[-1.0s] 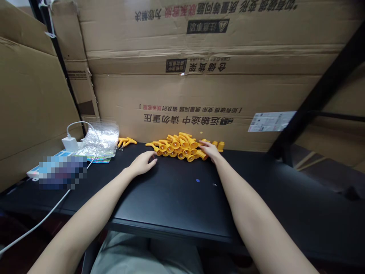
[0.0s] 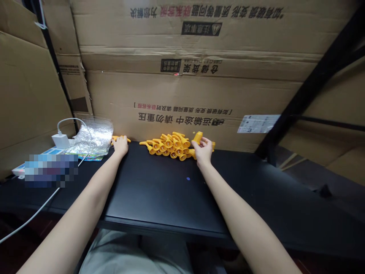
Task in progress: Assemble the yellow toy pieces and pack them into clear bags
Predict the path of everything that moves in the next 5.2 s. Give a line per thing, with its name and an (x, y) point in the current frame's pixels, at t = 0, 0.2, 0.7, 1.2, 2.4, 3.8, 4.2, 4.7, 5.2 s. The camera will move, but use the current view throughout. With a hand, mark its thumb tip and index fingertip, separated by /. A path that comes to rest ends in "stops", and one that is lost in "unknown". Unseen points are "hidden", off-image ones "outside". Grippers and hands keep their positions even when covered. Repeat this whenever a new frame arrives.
yellow plastic cone cap: (198, 138) (197, 138) (195, 138) (191, 136) (164, 147) stops
yellow T-handle with metal screw: (125, 140) (125, 139) (125, 123) (132, 139) (135, 143) (146, 147) stops
left hand: (125, 143)/(126, 140) (122, 141)/(125, 139) (127, 127)/(124, 123) (137, 140)/(134, 141) (136, 140)/(138, 140) (147, 152)/(148, 145) stops
right hand: (192, 141)/(201, 138) (191, 140)/(199, 138) (190, 141)/(197, 138) (188, 138)/(191, 134) (165, 151)/(166, 144) (166, 150)/(167, 145) (166, 154)/(165, 147) (172, 139)/(170, 154) (170, 140)/(170, 155)

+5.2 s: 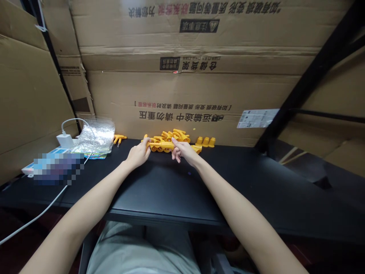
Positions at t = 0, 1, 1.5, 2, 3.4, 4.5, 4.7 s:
yellow plastic cone cap: (168, 145) (164, 144) (165, 144) (167, 141) (180, 139) hidden hidden
yellow T-handle with metal screw: (149, 143) (148, 142) (148, 142) (150, 141) (176, 134) hidden hidden
yellow plastic cone cap: (200, 142) (200, 142) (200, 142) (200, 142) (200, 142) (200, 138) (208, 135)
left hand: (149, 148)/(151, 141) (153, 147)/(149, 141) (153, 147)/(150, 141) (155, 148)/(151, 137) (155, 150)/(154, 140) (153, 153)/(153, 158) (150, 150)/(150, 153)
right hand: (171, 137)/(171, 151) (167, 146)/(164, 144) (167, 145)/(166, 143) (170, 140)/(169, 141) (179, 141)/(177, 134) (198, 138)/(196, 140) (203, 135)/(203, 134)

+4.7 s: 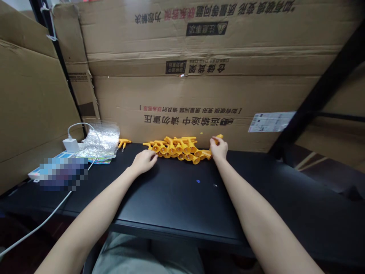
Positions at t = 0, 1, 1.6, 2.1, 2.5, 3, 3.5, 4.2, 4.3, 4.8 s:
yellow plastic cone cap: (217, 139) (206, 137) (204, 138) (202, 138) (202, 137) (179, 144) (168, 154) stops
yellow T-handle with metal screw: (125, 142) (126, 137) (133, 143) (135, 148) (139, 150) (140, 149) (143, 149) (150, 152) stops
left hand: (156, 155)/(155, 159) (132, 136)/(129, 135) (135, 142)/(133, 138) (137, 144)/(136, 143) (139, 153)/(139, 152) (137, 150)/(142, 147) (141, 150)/(146, 147) (154, 155)/(154, 148) stops
right hand: (211, 139)/(211, 138) (202, 140)/(208, 136) (200, 140)/(206, 136) (199, 140)/(203, 136) (198, 140)/(203, 136) (180, 149)/(181, 143) (173, 157)/(168, 150) (174, 154)/(171, 146) (174, 153)/(173, 146) (172, 155)/(173, 149)

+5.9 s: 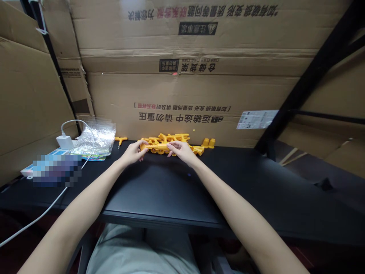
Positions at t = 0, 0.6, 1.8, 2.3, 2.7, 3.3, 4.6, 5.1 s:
yellow plastic cone cap: (163, 147) (164, 146) (162, 145) (162, 145) (162, 146) (162, 147) (178, 137) (186, 136)
yellow T-handle with metal screw: (144, 147) (146, 145) (144, 144) (144, 144) (143, 144) (144, 146) (159, 136) (179, 128)
left hand: (150, 150)/(149, 146) (151, 149)/(150, 146) (151, 146)/(147, 145) (151, 146)/(147, 145) (150, 147)/(147, 145) (151, 147)/(147, 146) (154, 151)/(151, 136) (152, 153)/(154, 149)
right hand: (166, 145)/(166, 146) (167, 142)/(171, 150) (165, 147)/(164, 142) (165, 146)/(164, 143) (164, 145)/(164, 146) (165, 145)/(164, 148) (177, 134)/(174, 138) (181, 138)/(186, 133)

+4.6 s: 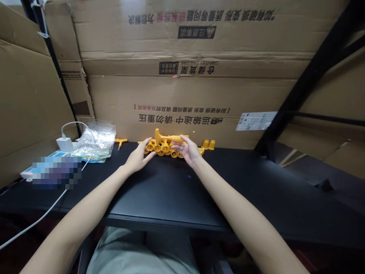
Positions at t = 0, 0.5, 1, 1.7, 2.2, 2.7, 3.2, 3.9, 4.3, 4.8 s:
yellow plastic cone cap: (178, 139) (186, 137) (164, 140) hidden hidden hidden hidden hidden hidden hidden
yellow T-handle with metal screw: (159, 137) (179, 129) (159, 134) hidden hidden hidden hidden hidden hidden hidden
yellow plastic cone cap: (206, 144) (206, 144) (206, 144) (206, 143) (209, 141) (212, 139) (197, 135) (186, 134) (162, 150) (160, 150)
yellow T-handle with metal screw: (120, 142) (120, 142) (120, 142) (120, 142) (120, 142) (120, 142) (120, 142) (133, 157) (137, 149) (137, 149)
left hand: (154, 153)/(151, 138) (152, 154)/(154, 150) (153, 156)/(155, 155) (153, 157)/(153, 160) (153, 157)/(153, 160) (134, 148)/(134, 147) (129, 150)/(126, 152) (131, 156)/(134, 155) (135, 152)/(138, 149) (135, 152)/(138, 149)
right hand: (177, 135)/(174, 140) (181, 139)/(186, 134) (163, 143)/(162, 137) (204, 143)/(203, 142) unknown

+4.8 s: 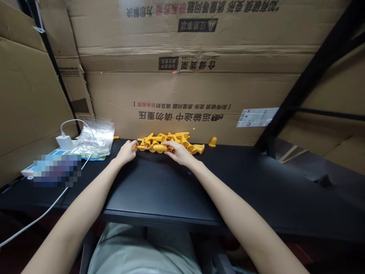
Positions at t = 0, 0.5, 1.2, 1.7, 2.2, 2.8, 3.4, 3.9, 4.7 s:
left hand: (136, 149)/(138, 147) (139, 149)/(140, 146) (143, 148)/(145, 144) (144, 149)/(146, 145) (145, 149)/(146, 146) (145, 149)/(146, 145) (148, 148)/(145, 146) stops
right hand: (166, 152)/(160, 145) (166, 150)/(160, 142) (163, 147)/(164, 150) (164, 143)/(166, 154) (162, 146)/(162, 147) (162, 145)/(162, 141) (163, 144)/(162, 142) (164, 141)/(164, 147) (164, 143)/(162, 143)

